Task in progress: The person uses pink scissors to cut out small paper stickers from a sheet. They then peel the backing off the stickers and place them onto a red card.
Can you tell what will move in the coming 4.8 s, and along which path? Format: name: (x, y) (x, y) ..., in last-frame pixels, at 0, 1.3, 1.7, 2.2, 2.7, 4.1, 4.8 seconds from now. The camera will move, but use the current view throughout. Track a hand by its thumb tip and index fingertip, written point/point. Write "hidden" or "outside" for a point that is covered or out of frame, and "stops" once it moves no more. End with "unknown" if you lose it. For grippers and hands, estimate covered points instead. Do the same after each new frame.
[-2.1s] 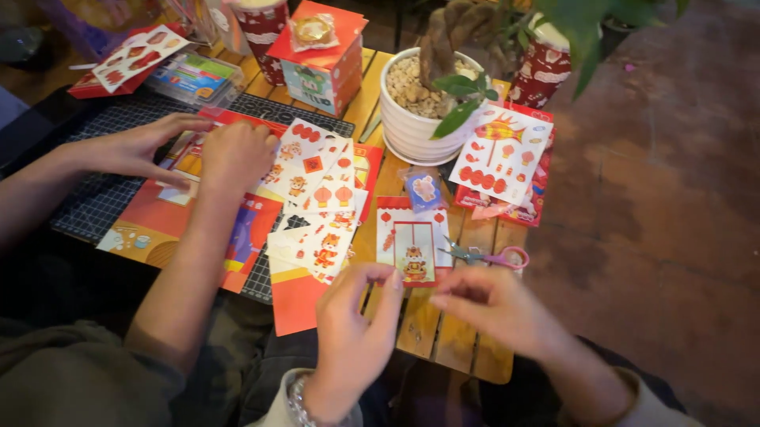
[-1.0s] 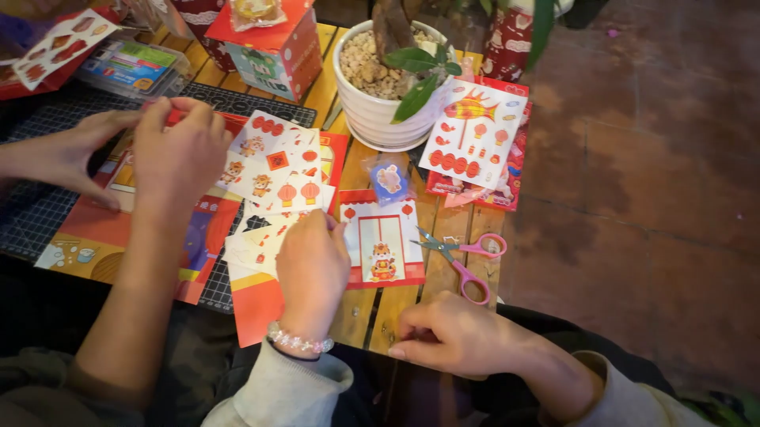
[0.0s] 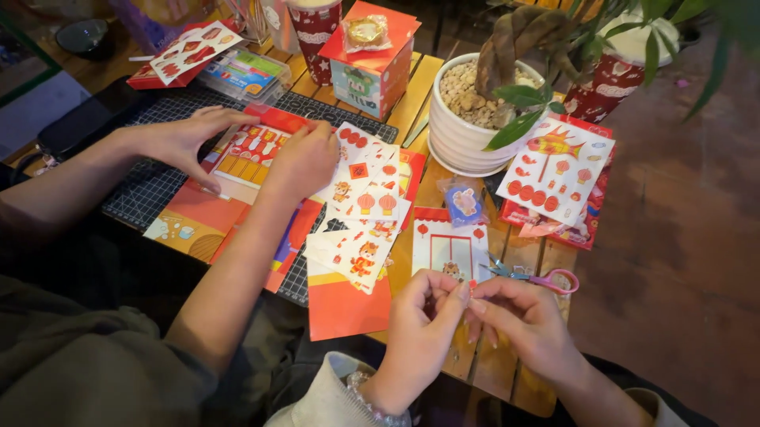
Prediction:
thin white tape roll: hidden hidden hidden outside (478, 263) (496, 275) (436, 240)
small red firecracker paper cutout: (471, 288) (482, 314) (485, 309) (478, 301) hidden hidden hidden
left hand: (463, 288)/(458, 296) (244, 124)/(230, 117) (207, 130)/(199, 116) (191, 3)/(189, 33) (461, 276)/(469, 281) (475, 289)/(481, 289) (434, 253)/(433, 263)
right hand: (472, 304)/(461, 303) (489, 319)/(489, 320) (489, 316)/(487, 317) (480, 301)/(479, 303) (477, 275)/(476, 265) (516, 289)/(509, 255) (452, 266)/(467, 264)

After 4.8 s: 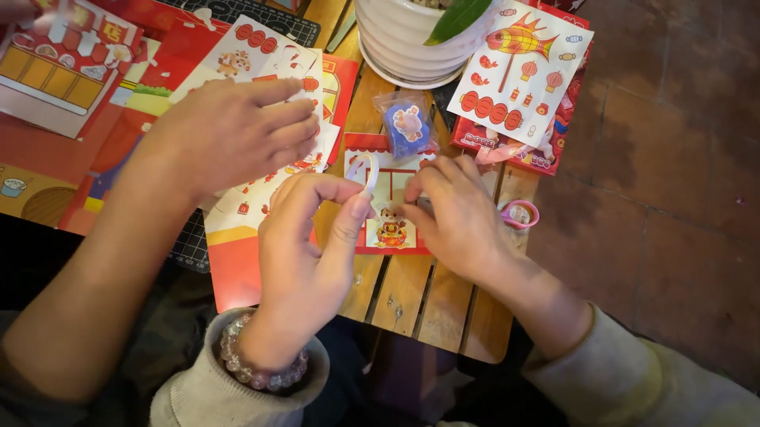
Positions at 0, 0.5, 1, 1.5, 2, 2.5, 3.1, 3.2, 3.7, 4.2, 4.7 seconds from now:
thin white tape roll: (362, 178) (386, 187) (390, 189) (406, 203) (414, 209) (407, 207) (404, 212) (404, 212) (394, 212) (377, 210) (410, 212)
left hand: (360, 196)/(360, 209) (392, 210)/(388, 210) (395, 219)/(394, 214) (407, 229)/(406, 229) (411, 233)/(411, 234) (409, 229)/(412, 223) (406, 234)/(412, 221) (409, 235)/(413, 221) (400, 232)/(405, 221) (389, 229)/(389, 225) (399, 222)/(401, 220)
right hand: (397, 207)/(415, 202) (430, 203)/(422, 202) (427, 201)/(429, 203) (441, 212)/(438, 196) (439, 215)/(445, 208) (454, 200)/(442, 196) (426, 236)/(432, 222) (425, 231)/(437, 227) (426, 230)/(416, 199) (411, 227)/(412, 225) (434, 221)/(440, 223)

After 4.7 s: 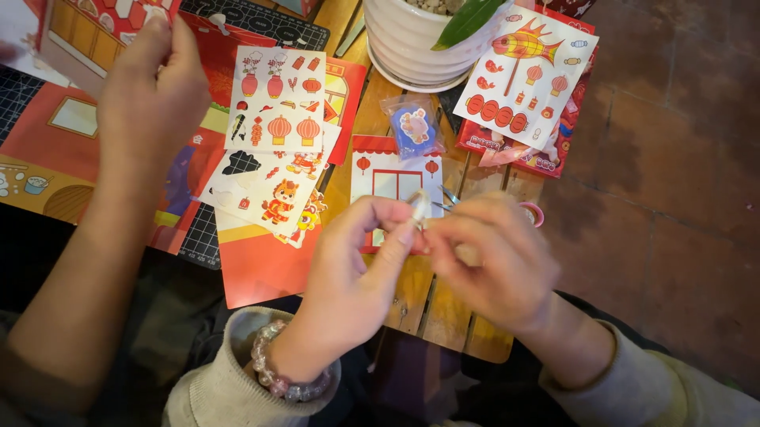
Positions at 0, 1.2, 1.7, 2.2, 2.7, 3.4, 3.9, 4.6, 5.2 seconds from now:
thin white tape roll: (417, 212) (368, 136) stops
small red firecracker paper cutout: hidden hidden hidden hidden (458, 203) (443, 227) (449, 228) (446, 230) (446, 233)
short white tape strip: hidden (502, 174) (499, 174) (513, 178) (515, 196) (453, 234) (457, 231) (454, 234) (454, 236)
left hand: (405, 222)/(407, 220) (403, 192)/(395, 190) (410, 187)/(400, 184) (418, 189)/(412, 190) (444, 205)/(459, 181) (422, 223)/(443, 188) (430, 229)/(450, 190) (426, 230)/(442, 193) (430, 232)/(446, 195)
right hand: (440, 222)/(446, 223) (502, 201)/(510, 163) (504, 201)/(505, 162) (512, 206)/(520, 165) (534, 206)/(561, 165) (462, 237)/(479, 202) (464, 232)/(479, 205) (462, 234)/(477, 209) (464, 237)/(476, 211)

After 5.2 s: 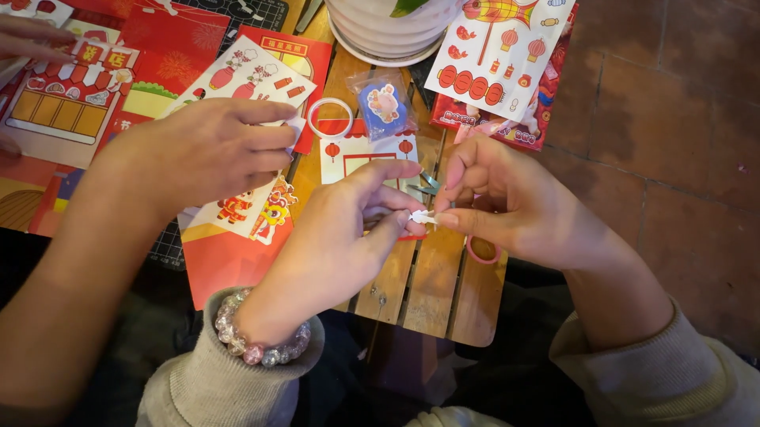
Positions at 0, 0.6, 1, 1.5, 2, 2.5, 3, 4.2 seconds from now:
small red firecracker paper cutout: (422, 217) (424, 218) (421, 210) (423, 211) (425, 212) (427, 214) (424, 213) (411, 202)
left hand: (404, 216)/(421, 176) (415, 219)/(417, 171) (402, 209)/(417, 172) (402, 210)/(418, 171) (402, 212)/(420, 173) (414, 216)/(420, 173) (414, 216)/(418, 169) (402, 207)/(410, 156)
right hand: (441, 220)/(452, 191) (438, 220)/(451, 194) (441, 217)/(457, 190) (442, 215)/(457, 190) (444, 216)/(458, 192) (444, 216)/(459, 192) (443, 215)/(458, 191) (417, 210)/(440, 181)

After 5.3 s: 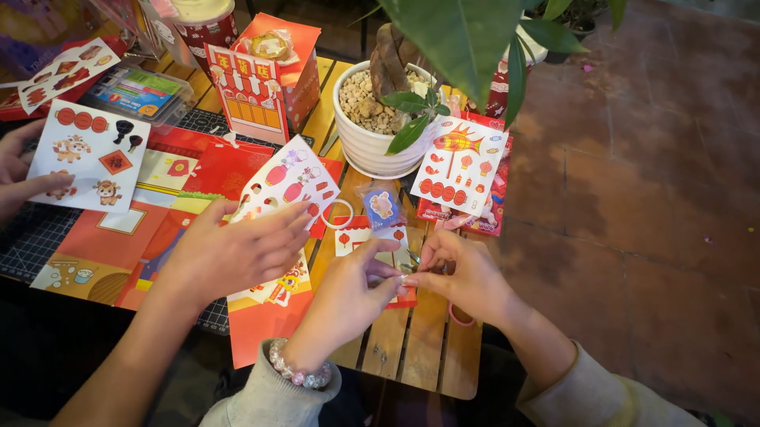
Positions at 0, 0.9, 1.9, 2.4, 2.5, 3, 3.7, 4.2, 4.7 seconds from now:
pink-handled scissors: (449, 297) (449, 297) (449, 297) (449, 297) (449, 297) (449, 297) (449, 297) (458, 283) (457, 296)
small red firecracker paper cutout: (403, 280) (411, 275) (421, 279) (422, 283) (422, 282) (421, 280) (412, 289) (421, 281) (401, 293)
left hand: (399, 281)/(401, 252) (396, 280)/(397, 244) (410, 282)/(407, 253) (421, 282)/(413, 293) (419, 285)/(410, 291) (414, 277)/(414, 291) (422, 285)/(417, 298) (417, 287)/(428, 283) (415, 294)/(425, 290)
right hand: (406, 283)/(428, 266) (430, 279)/(433, 261) (427, 283)/(431, 284) (427, 289)/(440, 290) (428, 289)/(442, 292) (430, 285)/(433, 283) (440, 291)/(439, 292) (462, 304)/(468, 275) (463, 318)/(468, 295)

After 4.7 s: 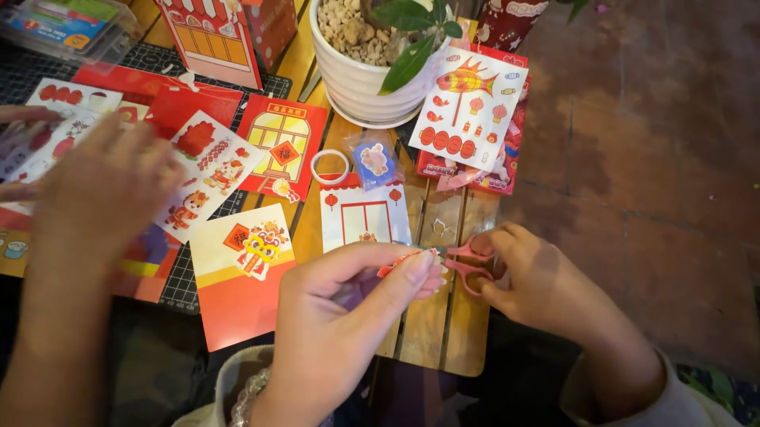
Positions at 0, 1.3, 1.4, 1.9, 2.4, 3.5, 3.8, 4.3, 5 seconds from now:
pink-handled scissors: (461, 260) (449, 301) (446, 301) (453, 299) (445, 298) (450, 298) (458, 235) (428, 229) (428, 229)
small red firecracker paper cutout: (401, 263) (395, 256) (394, 257) (399, 256) (397, 258) (391, 262) (375, 241) (465, 294) (467, 287)
left hand: (419, 265)/(431, 260) (412, 254)/(427, 260) (411, 254)/(424, 263) (417, 253)/(420, 268) (414, 252)/(422, 266) (412, 259)/(417, 271) (393, 245)/(404, 241) (446, 288)/(454, 269) (451, 283)/(452, 298)
right hand: (467, 284)/(474, 259) (457, 356)/(425, 311) (457, 357)/(433, 326) (433, 291)/(429, 301) (451, 355)/(436, 331) (466, 349)/(459, 336) (453, 267)/(468, 240) (488, 288)/(464, 294) (473, 291)/(469, 309)

